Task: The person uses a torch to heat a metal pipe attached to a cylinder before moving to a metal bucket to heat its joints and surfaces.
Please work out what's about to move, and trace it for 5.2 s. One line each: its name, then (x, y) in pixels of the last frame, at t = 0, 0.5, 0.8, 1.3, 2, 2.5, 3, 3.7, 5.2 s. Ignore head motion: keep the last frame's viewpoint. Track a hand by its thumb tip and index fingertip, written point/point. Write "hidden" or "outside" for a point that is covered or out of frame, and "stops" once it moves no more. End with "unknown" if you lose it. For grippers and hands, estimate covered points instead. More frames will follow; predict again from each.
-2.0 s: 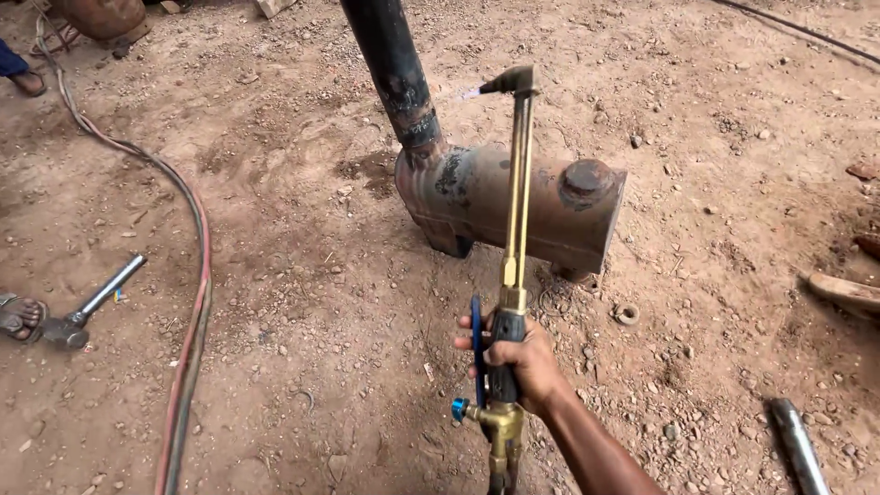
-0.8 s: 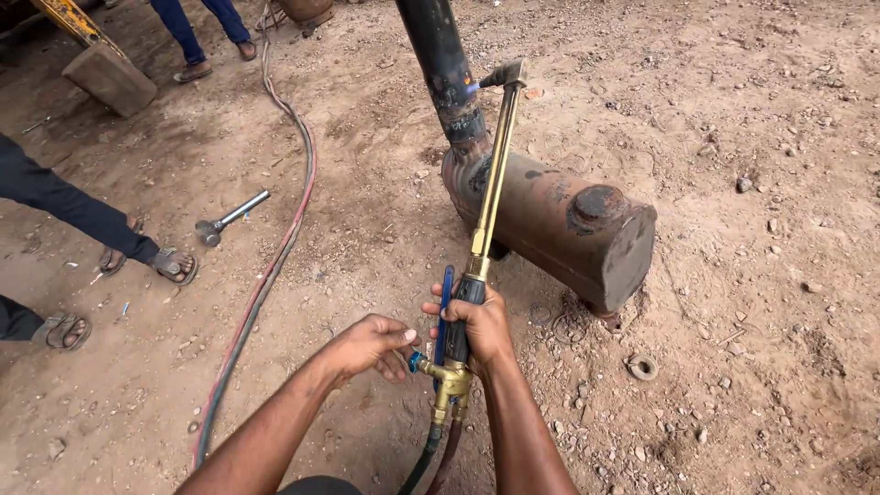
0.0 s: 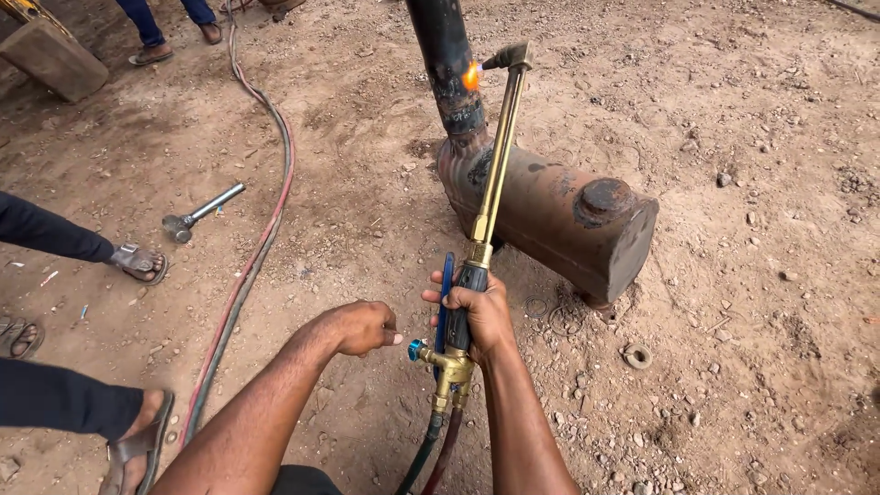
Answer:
brass gas cutting torch: (480, 254) (483, 270) (481, 265) (474, 270) (473, 266) (473, 274) (475, 260) stops
left hand: (400, 340)/(387, 339) (413, 344)/(403, 336) (410, 347)/(400, 340) (414, 348)/(402, 338) (414, 345)/(403, 338) (413, 344)/(400, 339) (411, 344)/(401, 340) (410, 344)/(401, 337) (415, 338)/(415, 341)
right hand: (450, 302)/(449, 272) (454, 317)/(455, 289) (449, 313)/(449, 283) (446, 316)/(447, 288) (445, 313)/(448, 285) (445, 318)/(446, 292) (444, 307)/(449, 283) stops

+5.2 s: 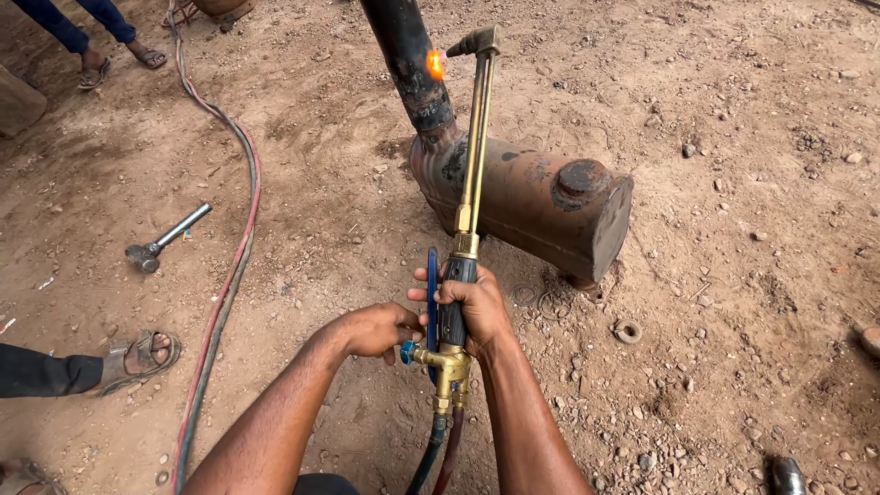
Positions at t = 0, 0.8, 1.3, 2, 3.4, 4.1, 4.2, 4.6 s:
left hand: (417, 333)/(416, 336) (423, 354)/(429, 362) (412, 341)/(405, 346) (401, 350)/(396, 350) (411, 347)/(396, 350) (388, 356)/(393, 350) (387, 358)/(393, 351) (404, 348)/(395, 350)

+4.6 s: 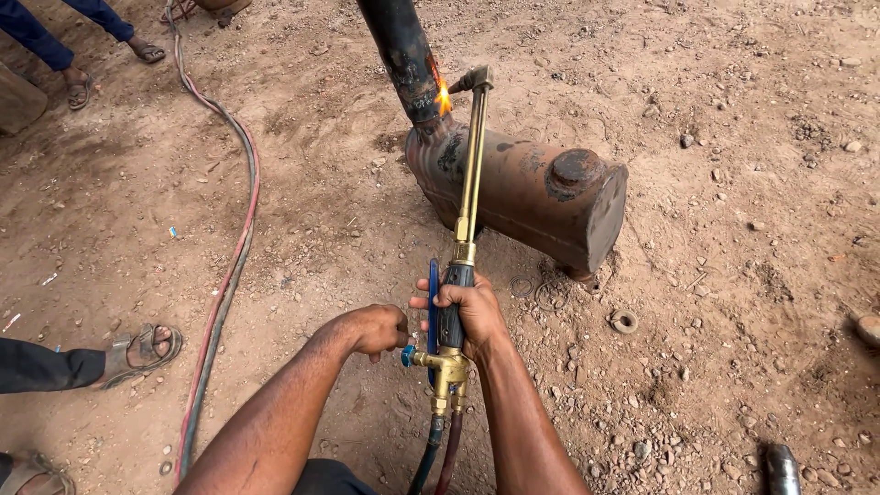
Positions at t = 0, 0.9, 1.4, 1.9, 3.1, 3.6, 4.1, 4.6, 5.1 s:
brass gas cutting torch: (463, 253) (462, 252) (463, 241) (464, 231) (465, 231) (459, 245) (459, 235) (456, 243) (455, 247)
left hand: (407, 340)/(398, 342) (412, 337)/(399, 340) (400, 338)/(398, 340) (397, 231)/(400, 237) (461, 244)/(450, 232) (457, 255)/(445, 246) (456, 246)/(445, 236) (454, 254)/(443, 246) (453, 256)/(442, 249)
right hand: (440, 301)/(442, 277) (438, 302)/(437, 275) (440, 291)/(437, 265) (442, 283)/(443, 259) (441, 281)/(437, 260) (436, 291)/(434, 275) (437, 284)/(435, 261) (435, 290)/(434, 274) (433, 295)/(432, 276)

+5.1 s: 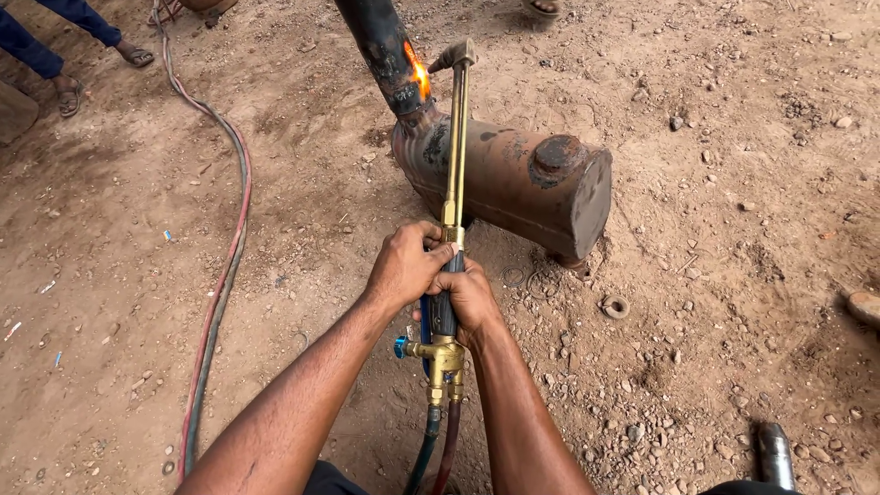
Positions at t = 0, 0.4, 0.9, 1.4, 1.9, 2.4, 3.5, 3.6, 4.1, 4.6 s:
left hand: (450, 248)/(439, 241) (449, 250)/(435, 240) (448, 246)/(436, 236) (456, 245)/(443, 235) (453, 237)/(439, 225) (446, 232)/(432, 222) (468, 256)/(451, 248) (468, 254)/(450, 248) (468, 257)/(451, 250) (464, 259)/(449, 256)

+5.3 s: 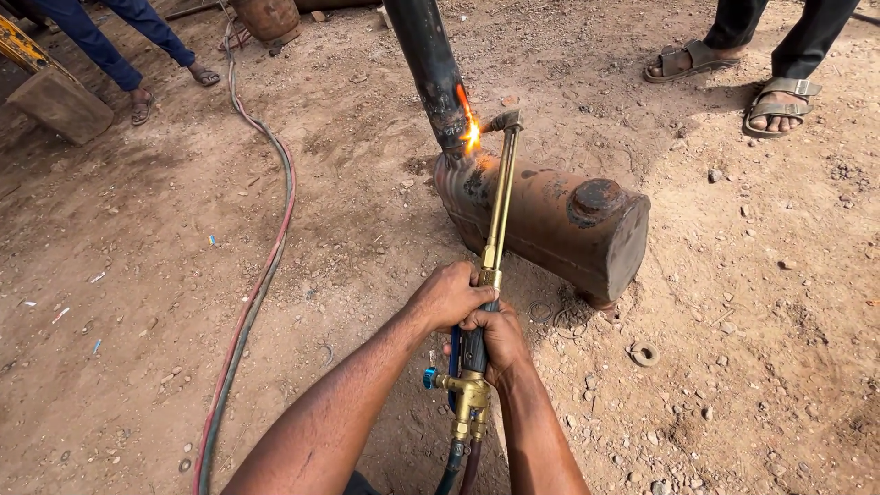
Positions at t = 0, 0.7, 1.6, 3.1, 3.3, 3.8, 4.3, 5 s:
brass gas cutting torch: (490, 279) (484, 265) (480, 261) (487, 252) (487, 260) (490, 257) (484, 269) (489, 270)
left hand: (492, 292)/(476, 288) (487, 282)/(470, 272) (483, 277)/(463, 267) (486, 271)/(472, 255) (486, 276)/(474, 267) (488, 274)/(474, 260) (484, 285)/(473, 279) (490, 282)/(473, 274)
right hand: (463, 320)/(463, 304) (457, 312)/(458, 292) (455, 306)/(454, 287) (467, 295)/(464, 276) (467, 301)/(465, 286) (467, 301)/(466, 285) (462, 310)/(462, 293) (464, 311)/(463, 292)

